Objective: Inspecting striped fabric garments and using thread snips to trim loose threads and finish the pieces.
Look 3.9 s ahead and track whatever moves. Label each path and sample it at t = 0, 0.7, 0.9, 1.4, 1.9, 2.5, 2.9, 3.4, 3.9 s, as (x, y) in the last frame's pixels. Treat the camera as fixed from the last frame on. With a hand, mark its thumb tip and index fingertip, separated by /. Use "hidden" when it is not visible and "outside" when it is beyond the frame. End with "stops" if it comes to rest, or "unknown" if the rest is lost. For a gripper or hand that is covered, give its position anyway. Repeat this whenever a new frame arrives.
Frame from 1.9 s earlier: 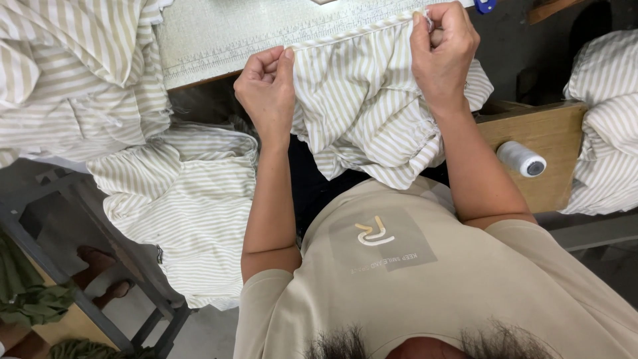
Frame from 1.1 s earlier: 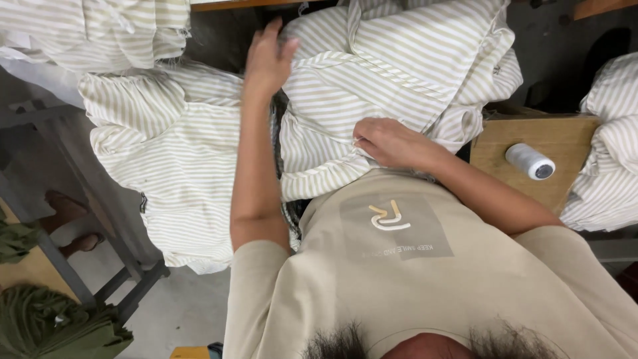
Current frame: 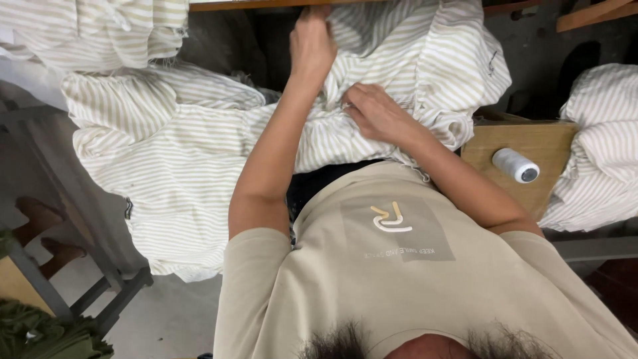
beige and white striped garment: (404, 80) (402, 76) (402, 74) (405, 79) (410, 83) (400, 106) (399, 106) (399, 107) (393, 88)
left hand: (323, 27)/(329, 14) (334, 9)/(316, 7) (332, 21)/(322, 21) (342, 28)/(333, 30) (353, 41)/(354, 38) (369, 63)/(373, 54) (372, 56)/(368, 52) (381, 61)/(376, 61) (290, 71)/(310, 65)
right hand: (346, 108)/(349, 108) (338, 85)/(332, 80) (338, 83)/(333, 80) (336, 88)/(336, 88) (355, 78)/(356, 79) (381, 58)/(381, 60) (386, 58)/(387, 58) (389, 53)/(393, 53) (438, 20)/(443, 23)

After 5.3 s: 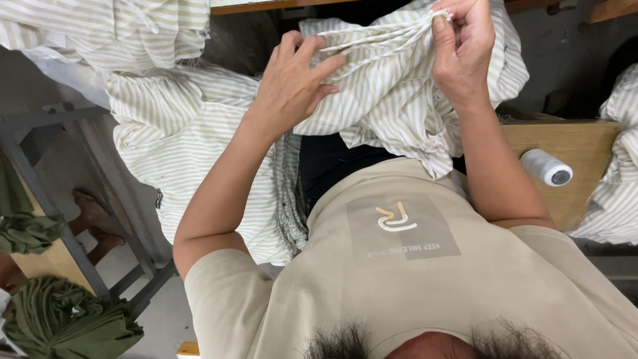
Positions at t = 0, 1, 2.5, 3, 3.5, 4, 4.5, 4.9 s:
beige and white striped garment: (394, 88) (398, 88) (405, 93) (404, 100) (389, 85) (387, 80) (408, 81) (416, 81)
left hand: (334, 86)/(338, 62) (318, 67)/(312, 72) (415, 43)/(414, 40) (402, 43)/(406, 42) (344, 43)/(345, 4) (305, 38)/(299, 26) (420, 36)/(419, 23) (407, 12)/outside
right hand: (439, 14)/(441, 16) (444, 10)/(439, 7) (435, 30)/(437, 31) (412, 38)/(411, 34) (441, 8)/(440, 8) (442, 0)/(443, 2) (430, 24)/(430, 25) (433, 12)/(434, 1)

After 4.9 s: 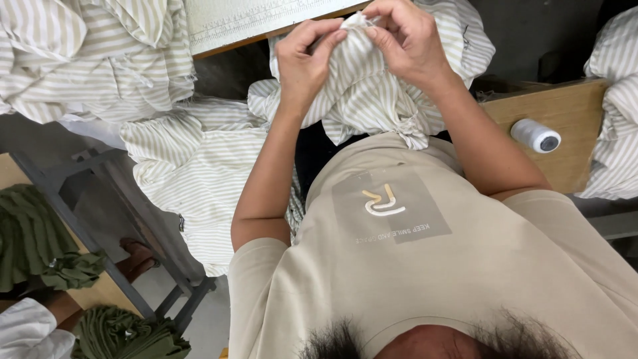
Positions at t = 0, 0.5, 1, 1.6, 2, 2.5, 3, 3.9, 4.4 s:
beige and white striped garment: (367, 88) (387, 79) (388, 79) (380, 68) (379, 72) (381, 70) (380, 80) (366, 88) (332, 117)
blue thread snips: hidden hidden hidden (397, 86) (397, 86) (400, 89) (451, 29) outside outside
left hand: (345, 32)/(345, 22) (345, 29)/(344, 28) (357, 50)/(358, 53) (371, 56)/(376, 54) (375, 59)/(377, 58) (379, 62)/(382, 63) (372, 65)/(370, 68) (352, 65)/(349, 65) outside/(233, 1)

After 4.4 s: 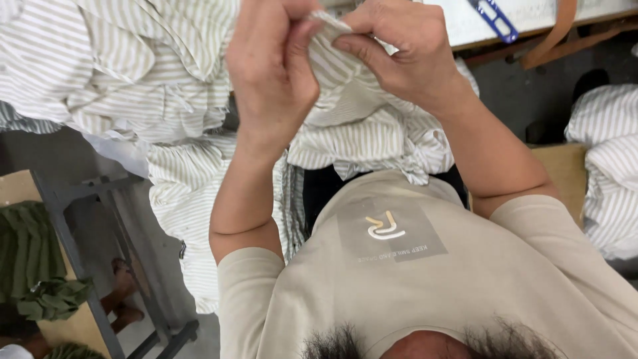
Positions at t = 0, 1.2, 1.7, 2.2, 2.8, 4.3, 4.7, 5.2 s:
beige and white striped garment: (364, 115) (352, 101) (346, 104) (348, 95) (349, 85) (352, 84) stops
left hand: (304, 13)/(309, 22) outside outside outside outside outside outside outside
right hand: (336, 39)/(342, 36) (381, 51)/(387, 45) outside outside outside outside outside outside

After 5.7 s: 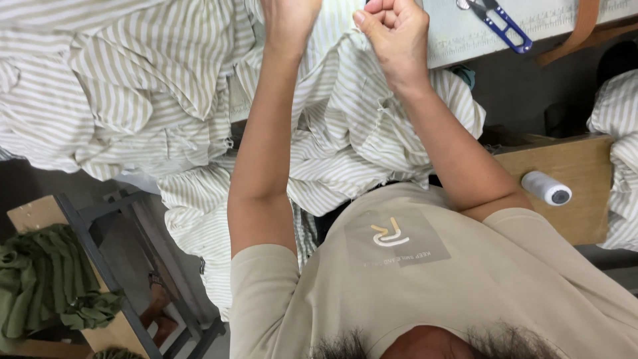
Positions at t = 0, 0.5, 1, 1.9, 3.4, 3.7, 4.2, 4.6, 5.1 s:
beige and white striped garment: (354, 120) (356, 122) (365, 125) (354, 118) (332, 129) (340, 129) (320, 122) (319, 130) (316, 140)
right hand: (357, 13)/(367, 11) (359, 46)/(366, 43) (362, 62)/(366, 65) (412, 133)/(426, 138) (386, 133)/(404, 129) (387, 151)/(399, 137) (381, 108)/(386, 102) (395, 94)/(407, 94) (387, 128)/(384, 123)

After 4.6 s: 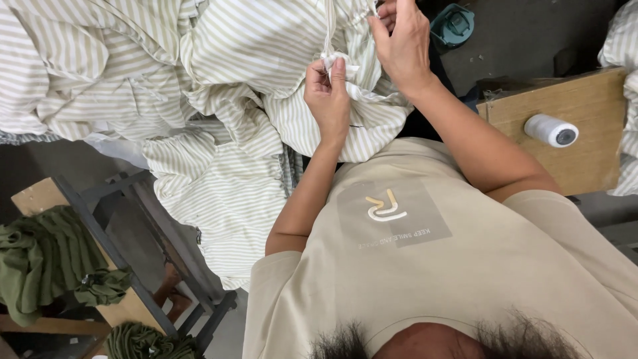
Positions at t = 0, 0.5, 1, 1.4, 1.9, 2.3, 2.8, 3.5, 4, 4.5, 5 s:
beige and white striped garment: (289, 65) (284, 75) (282, 76) (281, 77) (280, 78) (279, 79) (274, 73) (274, 61) (278, 52) (281, 39) (297, 37)
left hand: (337, 62)/(336, 65) (344, 69)/(339, 61) (342, 69)/(341, 62) (344, 70)/(344, 61) (346, 71)/(345, 59) (345, 71)/(344, 59) (349, 72)/(341, 57) (325, 64)/(323, 56) (348, 59)/(350, 45) (339, 22)/(338, 22) outside
right hand: (369, 17)/(381, 13) (359, 52)/(356, 47) (355, 56)/(352, 56) (357, 60)/(354, 59) (355, 61)/(353, 60) (353, 59)/(350, 60) (356, 63)/(346, 63) outside outside outside outside

